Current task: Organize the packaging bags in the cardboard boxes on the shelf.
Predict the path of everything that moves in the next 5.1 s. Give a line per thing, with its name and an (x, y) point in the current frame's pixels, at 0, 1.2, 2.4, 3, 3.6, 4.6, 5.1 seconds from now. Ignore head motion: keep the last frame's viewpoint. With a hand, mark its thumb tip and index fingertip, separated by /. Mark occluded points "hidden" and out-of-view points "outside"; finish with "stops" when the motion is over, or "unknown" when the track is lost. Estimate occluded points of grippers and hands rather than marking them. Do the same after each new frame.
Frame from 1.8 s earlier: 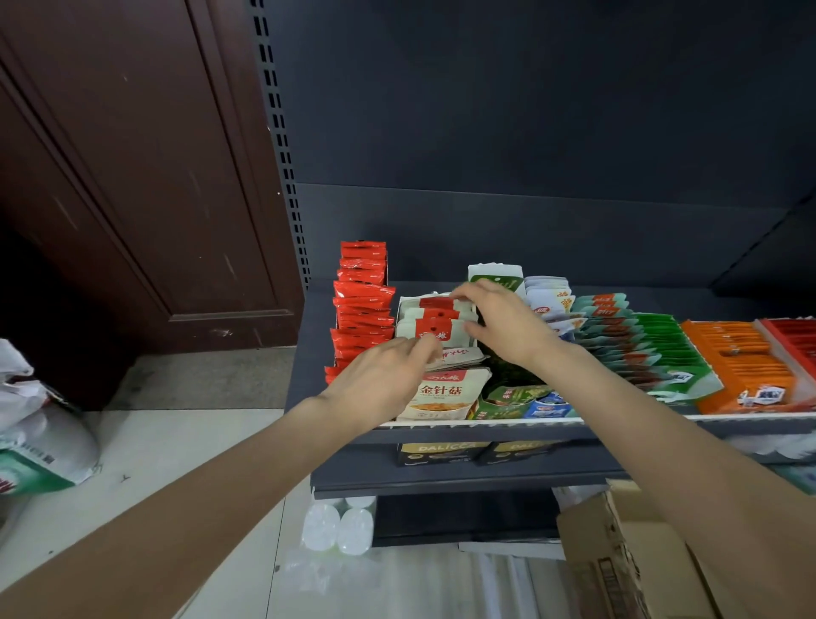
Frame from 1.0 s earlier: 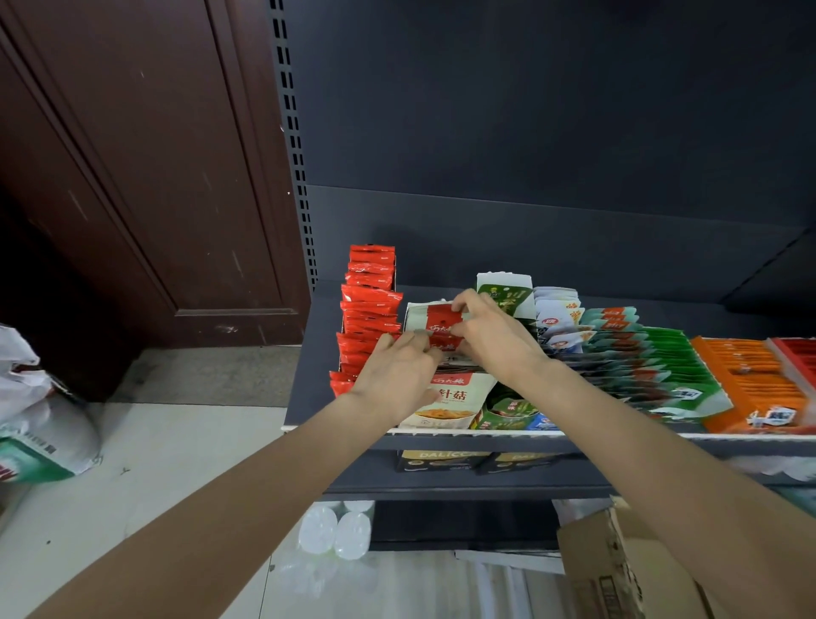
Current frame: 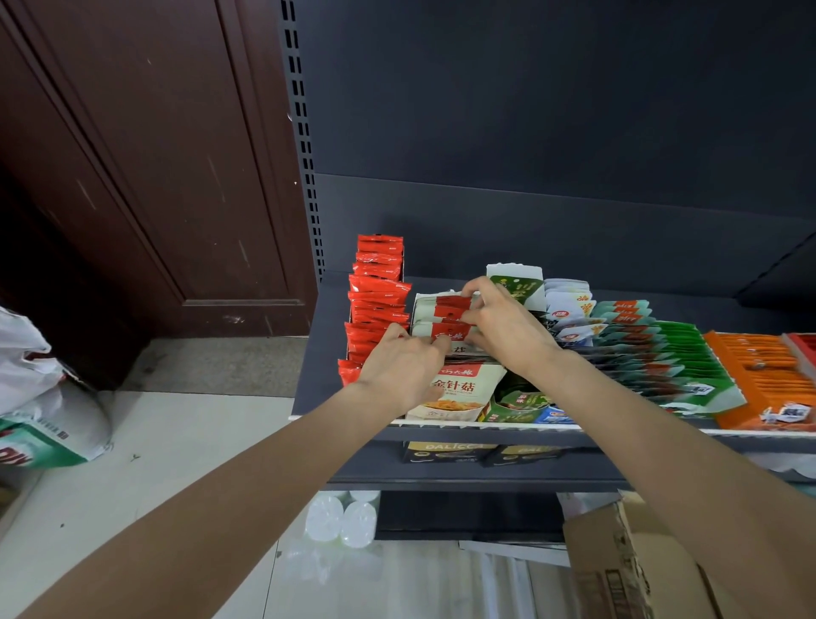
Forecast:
left hand: (446, 375)/(441, 341) (403, 406)/(431, 385) (477, 390)/(454, 318) (439, 317)/(437, 277) (416, 300)/(421, 309) (448, 340)/(443, 290) (434, 398)/(445, 316)
right hand: (464, 327)/(460, 310) (462, 309)/(463, 312) (465, 352)/(469, 309) (474, 323)/(472, 286) (479, 307)/(459, 302) (498, 364)/(504, 307) (502, 379)/(487, 330)

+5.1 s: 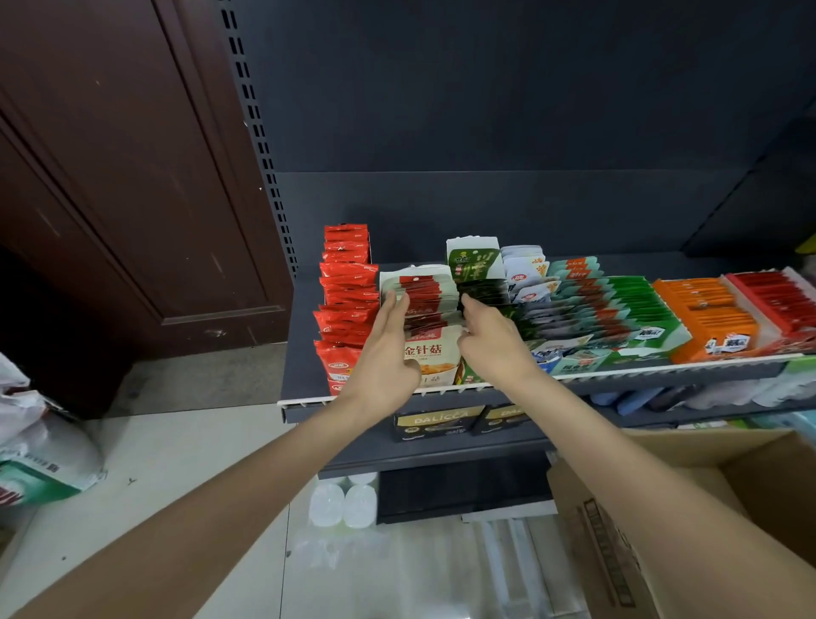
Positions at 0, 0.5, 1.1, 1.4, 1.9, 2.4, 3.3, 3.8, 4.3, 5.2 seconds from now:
left hand: (407, 361)/(408, 286) (387, 378)/(422, 344) (412, 321)/(439, 314) (411, 328)/(429, 302) (412, 347)/(413, 279) (397, 303)/(397, 268) (317, 383)/(334, 364) (332, 378)/(332, 346) (319, 277)/(319, 269) (348, 256)/(316, 240)
right hand: (465, 335)/(449, 295) (475, 327)/(449, 303) (486, 325)/(450, 298) (451, 339)/(444, 304) (436, 343)/(442, 282) (424, 339)/(426, 271) (345, 400)/(345, 375) (349, 417)/(347, 374) (351, 282)/(364, 248) (358, 275)/(347, 229)

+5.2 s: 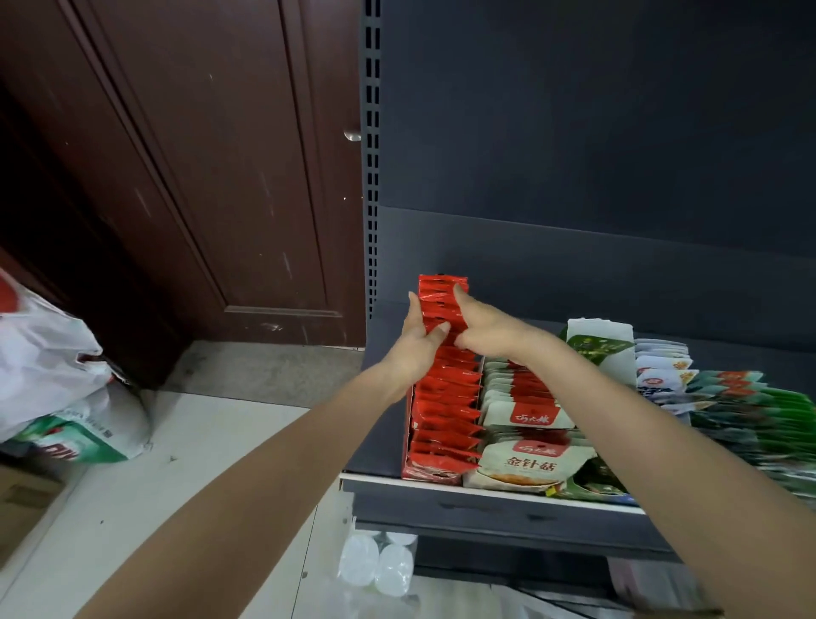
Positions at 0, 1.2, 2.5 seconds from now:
left hand: (448, 320)/(411, 290) (488, 465)/(472, 349) (426, 329)/(427, 300)
right hand: (455, 343)/(448, 283) (445, 303)/(434, 283) (452, 327)/(450, 288)

